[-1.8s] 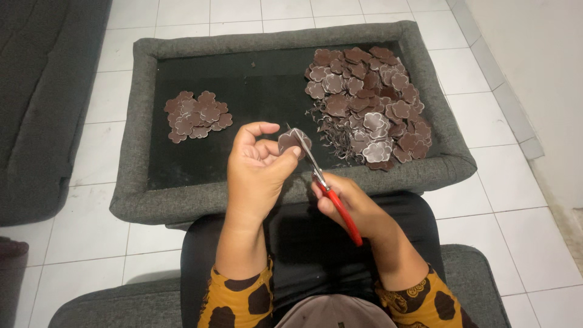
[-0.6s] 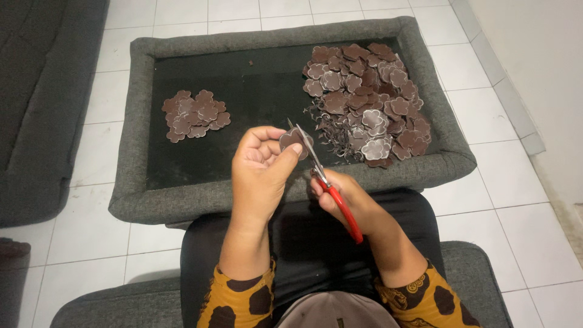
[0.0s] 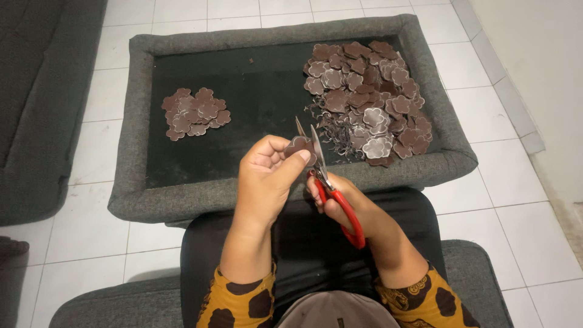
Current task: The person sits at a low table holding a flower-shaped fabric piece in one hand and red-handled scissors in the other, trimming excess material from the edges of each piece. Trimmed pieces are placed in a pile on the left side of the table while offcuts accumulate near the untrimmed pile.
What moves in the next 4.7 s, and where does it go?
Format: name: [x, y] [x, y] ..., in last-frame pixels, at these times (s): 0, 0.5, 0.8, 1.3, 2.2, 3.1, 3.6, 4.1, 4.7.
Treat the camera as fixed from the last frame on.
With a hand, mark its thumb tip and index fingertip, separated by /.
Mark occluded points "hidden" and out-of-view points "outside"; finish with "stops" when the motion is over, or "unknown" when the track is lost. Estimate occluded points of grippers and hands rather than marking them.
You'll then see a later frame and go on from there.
left hand: [303, 153]/[299, 151] [310, 156]/[306, 156] [310, 153]/[305, 155] [303, 154]/[299, 153] [294, 147]/[293, 144] stops
right hand: [326, 206]/[315, 198] [328, 199]/[320, 195] [325, 194]/[320, 194] [327, 194]/[322, 197] [321, 189]/[316, 193] [319, 188]/[317, 196] [315, 192]/[315, 198] [315, 198]/[311, 199] [316, 192]/[315, 199]

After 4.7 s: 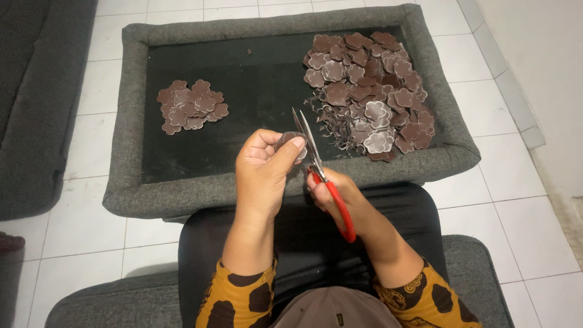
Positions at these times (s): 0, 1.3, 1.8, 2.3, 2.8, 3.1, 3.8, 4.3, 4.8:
right hand: [316, 188]/[315, 195] [310, 195]/[315, 197] [310, 196]/[318, 199] [312, 192]/[316, 200] [312, 188]/[317, 200] [313, 186]/[316, 198] [310, 200]/[309, 198] [309, 198]/[311, 194] [311, 191]/[317, 196]

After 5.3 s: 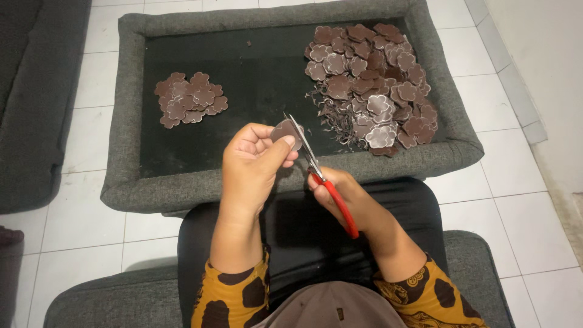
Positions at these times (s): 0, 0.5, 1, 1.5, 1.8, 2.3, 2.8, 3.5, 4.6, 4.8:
red-handled scissors: [321, 177] [318, 177] [318, 178] [321, 177] [327, 173] [329, 172] [331, 165] [318, 175] [319, 180] [319, 180]
brown flower-shaped fabric piece: [287, 134] [285, 137] [287, 141] [295, 144] [308, 147] [310, 149] [301, 139] [287, 141] stops
left hand: [288, 139]/[282, 134] [287, 141]/[281, 138] [287, 144]/[283, 142] [298, 148]/[294, 147] [307, 150]/[306, 149] [307, 149]/[306, 147] [296, 139]/[296, 135] [282, 140]/[281, 134] [287, 144]/[282, 131] [287, 144]/[281, 130]
right hand: [313, 189]/[320, 194] [309, 194]/[317, 195] [311, 197]/[317, 197] [316, 200]/[311, 192] [327, 194]/[310, 187] [330, 191]/[316, 191] [341, 167]/[312, 183] [320, 189]/[308, 190] [322, 196]/[307, 199] [314, 199]/[306, 196]

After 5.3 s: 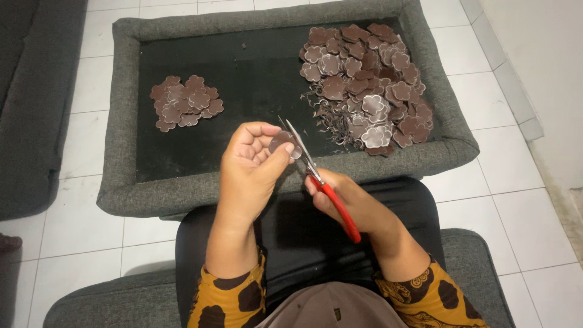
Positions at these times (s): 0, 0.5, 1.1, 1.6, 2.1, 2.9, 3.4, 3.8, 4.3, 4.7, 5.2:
brown flower-shaped fabric piece: [285, 146] [286, 146] [297, 149] [304, 151] [302, 149] [300, 149] [296, 145] [285, 139] stops
left hand: [287, 145]/[278, 130] [289, 148]/[277, 131] [298, 150]/[289, 137] [303, 146]/[293, 147] [301, 144]/[293, 146] [298, 144]/[289, 145] [293, 140]/[286, 139] stops
right hand: [310, 198]/[316, 197] [308, 200]/[318, 197] [319, 205]/[311, 194] [315, 192]/[313, 187] [318, 191]/[312, 187] [318, 186]/[316, 191] [315, 176]/[313, 187] [315, 190]/[307, 191] [313, 190]/[309, 190] stops

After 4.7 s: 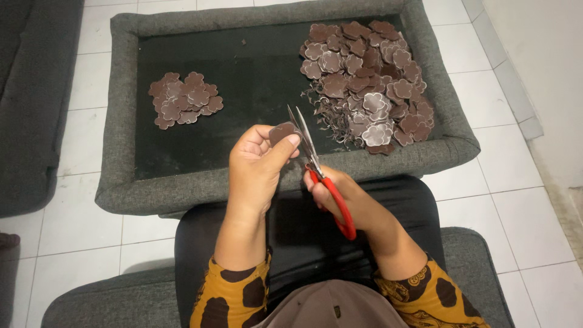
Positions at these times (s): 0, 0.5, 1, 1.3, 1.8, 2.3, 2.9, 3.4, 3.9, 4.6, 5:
brown flower-shaped fabric piece: [285, 136] [288, 136] [290, 136] [287, 137] [285, 139] [286, 140] [285, 138] [287, 139] [284, 138] [289, 139] [294, 143]
left hand: [293, 138]/[288, 135] [296, 137]/[289, 133] [298, 137]/[291, 134] [295, 138]/[288, 135] [293, 143]/[287, 132] [294, 142]/[285, 132] [291, 143]/[285, 130] [291, 144]/[277, 125] [289, 143]/[275, 124] [292, 147]/[277, 127] [298, 147]/[293, 144]
right hand: [312, 187]/[311, 192] [309, 185]/[315, 188] [312, 183]/[314, 190] [314, 184]/[317, 194] [310, 193]/[316, 191] [313, 188]/[321, 194] [311, 190]/[319, 194] [312, 195]/[320, 196] [312, 190]/[319, 194] [313, 195]/[320, 194] [322, 202]/[313, 196]

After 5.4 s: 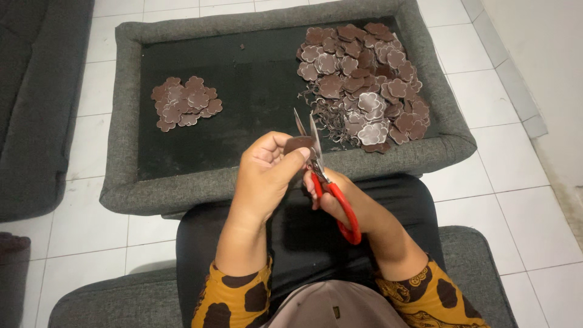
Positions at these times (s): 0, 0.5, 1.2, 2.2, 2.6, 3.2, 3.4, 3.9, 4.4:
brown flower-shaped fabric piece: [300, 149] [298, 150] [295, 144] [295, 144] [302, 151] [308, 150] [307, 151] [311, 152] [306, 153]
left hand: [303, 153]/[302, 151] [304, 153]/[303, 149] [297, 149]/[285, 135] [296, 149]/[281, 136] [304, 153]/[298, 150] [311, 153]/[304, 152] [308, 147]/[306, 144] [310, 147]/[304, 147] [304, 149]/[299, 146]
right hand: [324, 201]/[309, 192] [326, 205]/[318, 196] [321, 205]/[321, 195] [313, 202]/[320, 196] [329, 206]/[311, 194] [320, 192]/[318, 188] [321, 194]/[320, 189] [325, 194]/[313, 190] [317, 191]/[321, 192]

